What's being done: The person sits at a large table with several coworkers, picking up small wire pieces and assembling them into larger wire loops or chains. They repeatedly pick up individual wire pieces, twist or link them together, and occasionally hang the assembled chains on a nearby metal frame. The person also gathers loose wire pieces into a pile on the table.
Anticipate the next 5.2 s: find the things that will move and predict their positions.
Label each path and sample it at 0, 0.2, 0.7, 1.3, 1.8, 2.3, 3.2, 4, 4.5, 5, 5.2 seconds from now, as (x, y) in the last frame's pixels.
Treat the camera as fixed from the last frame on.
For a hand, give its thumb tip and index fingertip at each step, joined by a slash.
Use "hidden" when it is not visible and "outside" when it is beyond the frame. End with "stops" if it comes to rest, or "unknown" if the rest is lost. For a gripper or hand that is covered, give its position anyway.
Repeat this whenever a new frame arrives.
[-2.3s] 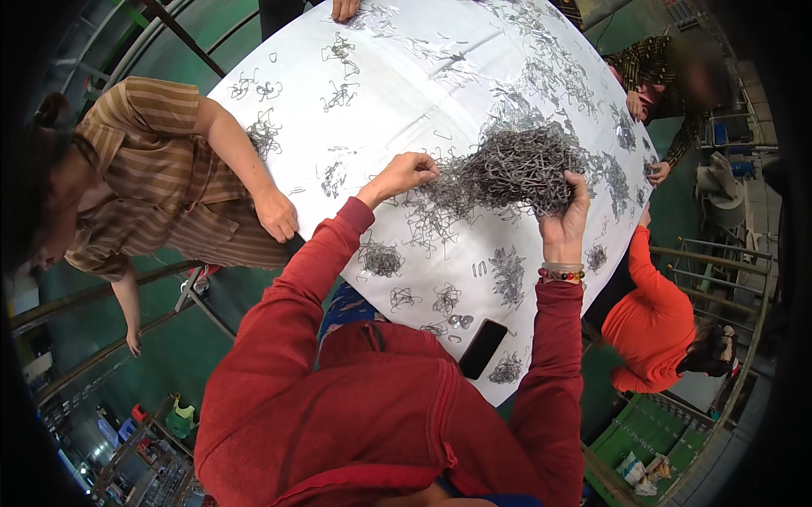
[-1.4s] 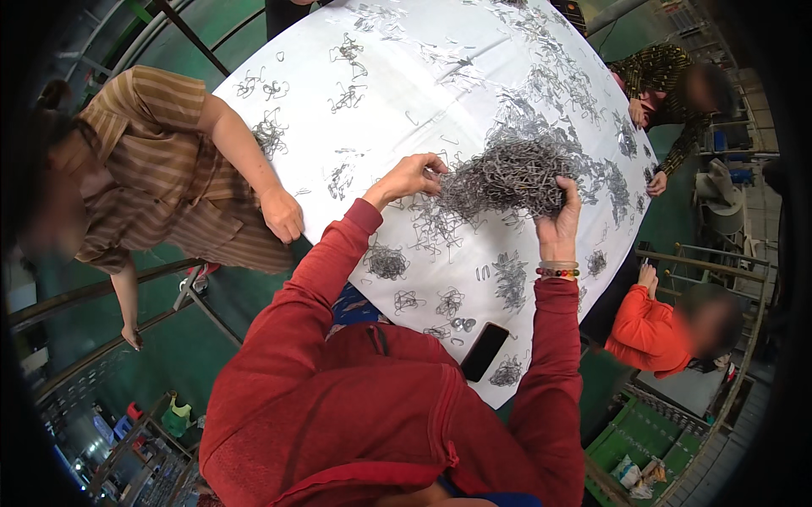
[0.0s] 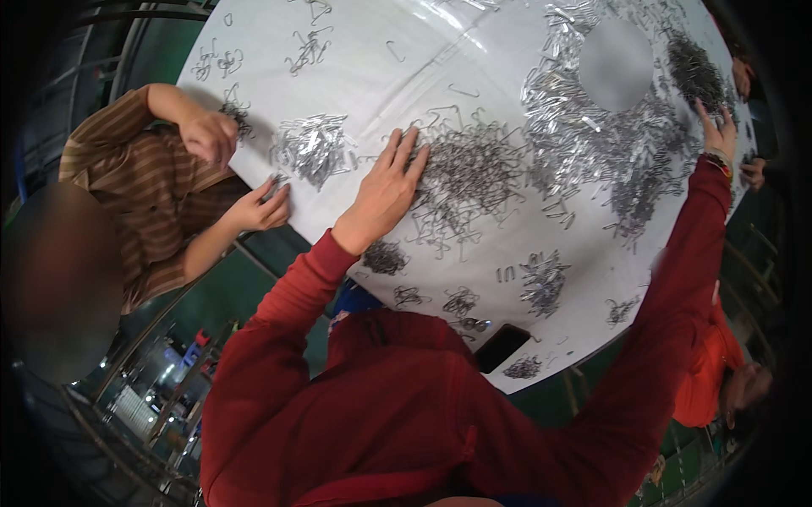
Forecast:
small bunch of linked wire hooks and metal clips: hidden hidden hidden hidden hidden hidden (398, 369) (409, 374) (407, 357) (414, 369) (410, 372)
left hand: (409, 190)/(425, 148) (410, 186)/(424, 149) (430, 235)/(433, 230) (401, 286)/(402, 278) (361, 336)/(362, 327) (386, 372)/(385, 370) (400, 372)/(399, 369) (405, 376)/(405, 371) (403, 356)/(402, 352) (409, 234)/(407, 228) (403, 212)/(406, 207)
right hand: (711, 103)/(717, 101) (727, 150)/(730, 141) (663, 287)/(673, 265) (527, 248)/(531, 238) (541, 241)/(547, 229) (402, 359)/(401, 353) (496, 283)/(496, 272) (411, 378)/(410, 370) (409, 365)/(409, 357) (416, 368)/(417, 364) (412, 372)/(412, 368)

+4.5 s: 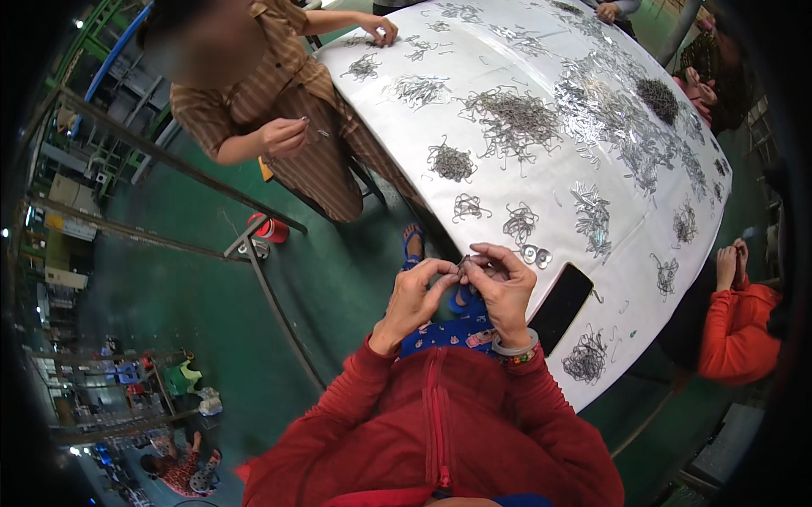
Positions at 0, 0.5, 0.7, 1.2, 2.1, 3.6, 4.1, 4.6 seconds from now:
small bunch of linked wire hooks and metal clips: (463, 265) (481, 248) (476, 253) (459, 252) (459, 248) (471, 244) (456, 261) (452, 264)
left hand: (452, 278)/(453, 270) (478, 157)/(475, 156) (471, 152)/(474, 149) (481, 162)/(483, 159) (452, 254)/(453, 244) (452, 272)/(452, 263) (449, 277)/(447, 267) (434, 266)/(432, 235)
right hand: (467, 264)/(471, 245) (483, 248)/(487, 235) (478, 255)/(481, 240) (461, 256)/(460, 244) (463, 258)/(464, 247) (476, 243)/(475, 216) (458, 259)/(461, 237) (452, 266)/(455, 253)

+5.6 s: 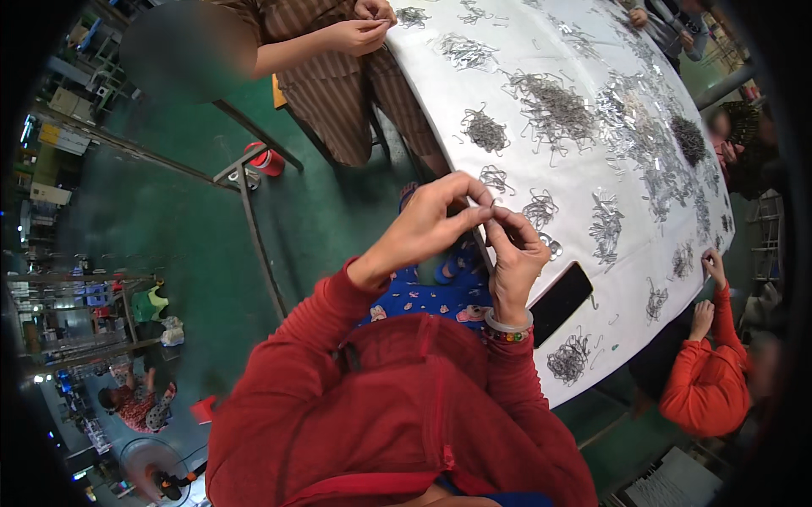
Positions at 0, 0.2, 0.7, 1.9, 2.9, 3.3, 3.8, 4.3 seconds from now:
small bunch of linked wire hooks and metal clips: (491, 212) (481, 212) hidden hidden (460, 233) (466, 235) (474, 223) (462, 228)
left hand: (483, 202)/(484, 197) (478, 214)/(476, 206) (478, 218)/(476, 211) (480, 231)/(479, 223) (512, 116)/(512, 114) (495, 170)/(495, 166) (471, 224)/(473, 219) (456, 218)/(462, 213)
right hand: (486, 222)/(489, 210) (479, 225)/(483, 212) (609, 189)/(610, 181) (519, 213)/(526, 192) (463, 243)/(463, 224) (470, 237)/(475, 218) (477, 239)/(484, 220) (592, 191)/(588, 186)

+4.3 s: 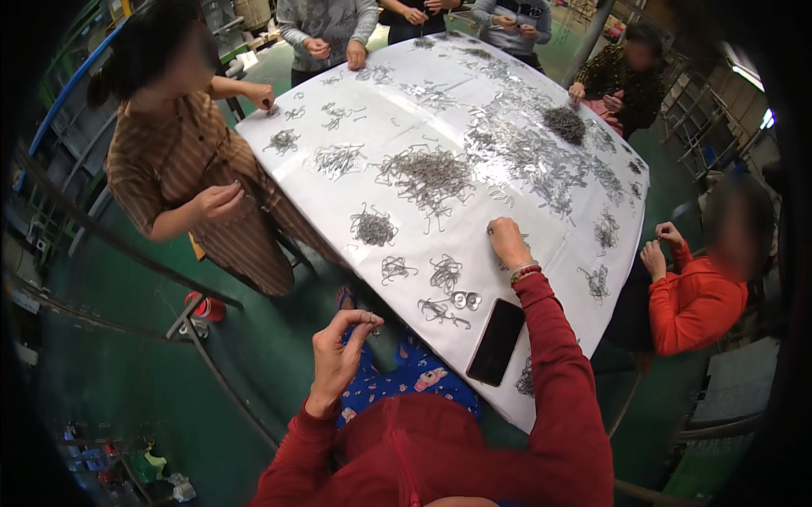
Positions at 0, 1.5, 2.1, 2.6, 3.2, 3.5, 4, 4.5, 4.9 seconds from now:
small bunch of linked wire hooks and metal clips: (377, 328) (397, 325) (395, 316) (384, 319) (372, 324) (367, 328) (380, 331) (372, 334) (369, 345)
left hand: (369, 322)/(373, 317) (429, 227)/(427, 224) (387, 321)/(388, 315) (380, 321)/(383, 318) (364, 316)/(365, 314) (359, 321)/(359, 318) (372, 331)/(373, 326) (363, 339)/(364, 335) (384, 253)/(395, 242)
right hand: (493, 231)/(489, 228) (401, 327)/(396, 312) (400, 322)/(397, 311) (392, 330)/(387, 320) (506, 241)/(503, 240) (492, 238)/(486, 235) (384, 326)/(379, 311) (379, 331)/(380, 321) (371, 349)/(369, 337)

